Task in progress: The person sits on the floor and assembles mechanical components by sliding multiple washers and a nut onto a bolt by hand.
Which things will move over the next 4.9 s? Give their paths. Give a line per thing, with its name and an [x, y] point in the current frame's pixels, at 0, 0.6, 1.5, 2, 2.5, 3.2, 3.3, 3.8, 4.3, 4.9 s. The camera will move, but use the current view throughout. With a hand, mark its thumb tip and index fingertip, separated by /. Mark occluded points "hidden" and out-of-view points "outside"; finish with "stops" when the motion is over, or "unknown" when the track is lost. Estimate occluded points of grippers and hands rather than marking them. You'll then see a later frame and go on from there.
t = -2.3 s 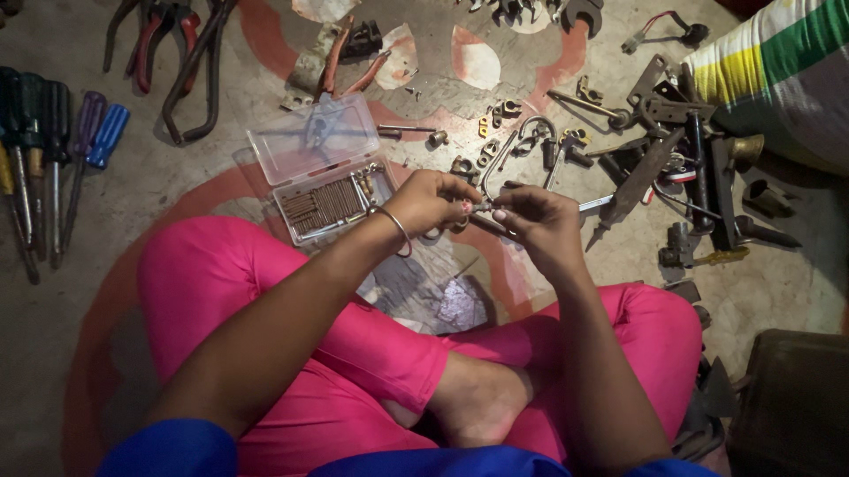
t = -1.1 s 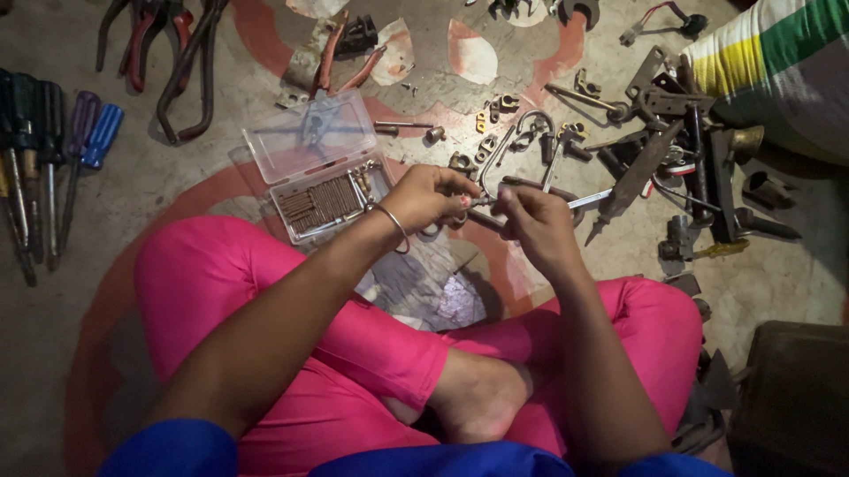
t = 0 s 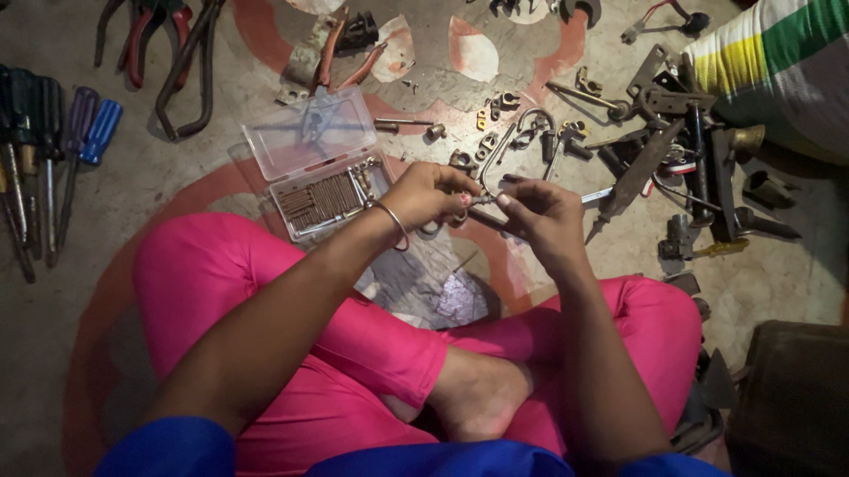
right hand: [505, 197]/[505, 197] [503, 200]/[503, 194] [497, 204]/[499, 191] [499, 200]/[499, 197] [498, 198]/[499, 199] [498, 199]/[494, 202] [499, 197]/[495, 200] [498, 207]/[498, 203] [496, 201]/[497, 200] [492, 204]/[487, 218]

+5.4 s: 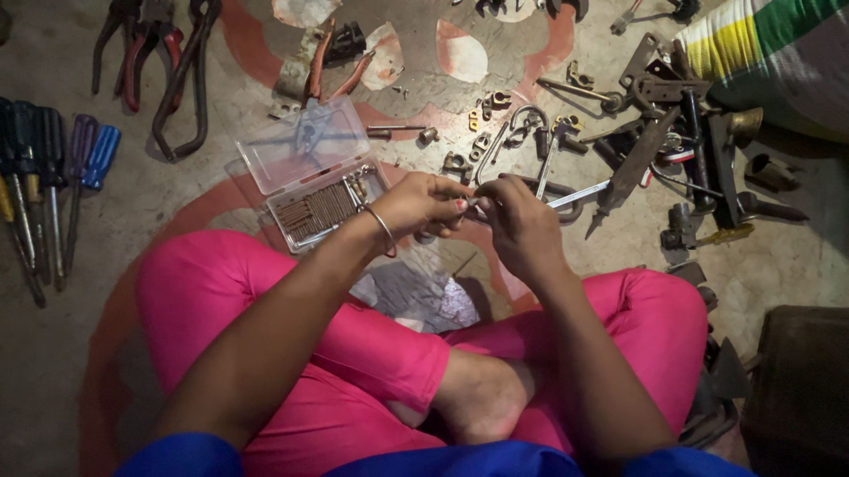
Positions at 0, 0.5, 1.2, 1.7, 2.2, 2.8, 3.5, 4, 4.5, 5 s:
metal bolt with washers: [471, 204] [477, 202] [473, 197] [464, 198] [473, 197] [467, 195] [460, 183] [463, 181] [449, 194] [374, 165]
left hand: [462, 205]/[472, 200] [453, 217]/[483, 194] [465, 201]/[477, 191] [462, 193]/[468, 187] [465, 203]/[474, 185] [468, 204]/[479, 186] [455, 193]/[462, 167] [450, 161]/[448, 175] [449, 168]/[461, 168] [371, 121]/[380, 138]
right hand: [482, 200]/[484, 192] [493, 190]/[481, 206] [488, 194]/[483, 206] [476, 202]/[480, 195] [489, 191]/[486, 200] [493, 188]/[496, 189] [489, 196]/[486, 184] [495, 188]/[483, 197] [458, 220]/[451, 223] [513, 186]/[507, 185]

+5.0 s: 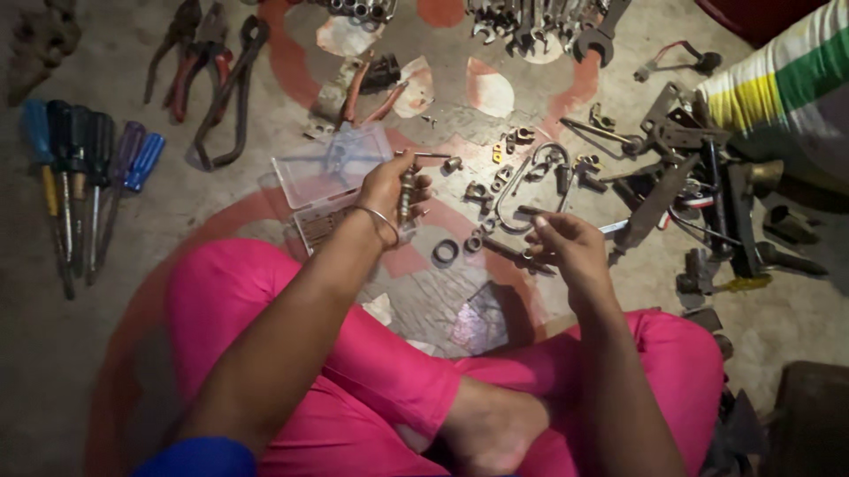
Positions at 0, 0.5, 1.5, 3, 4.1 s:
metal bolt with washers: [407, 193] [376, 150] [333, 121] [343, 234] [331, 232]
left hand: [409, 153]/[415, 169] [378, 137]/[366, 111] [355, 142]/[351, 129] [322, 133]/[324, 132] [402, 117]/[372, 54]
right hand: [541, 223]/[534, 222] [475, 243]/[477, 238] [429, 199]/[435, 188] [377, 232]/[368, 226] [463, 213]/[467, 196]

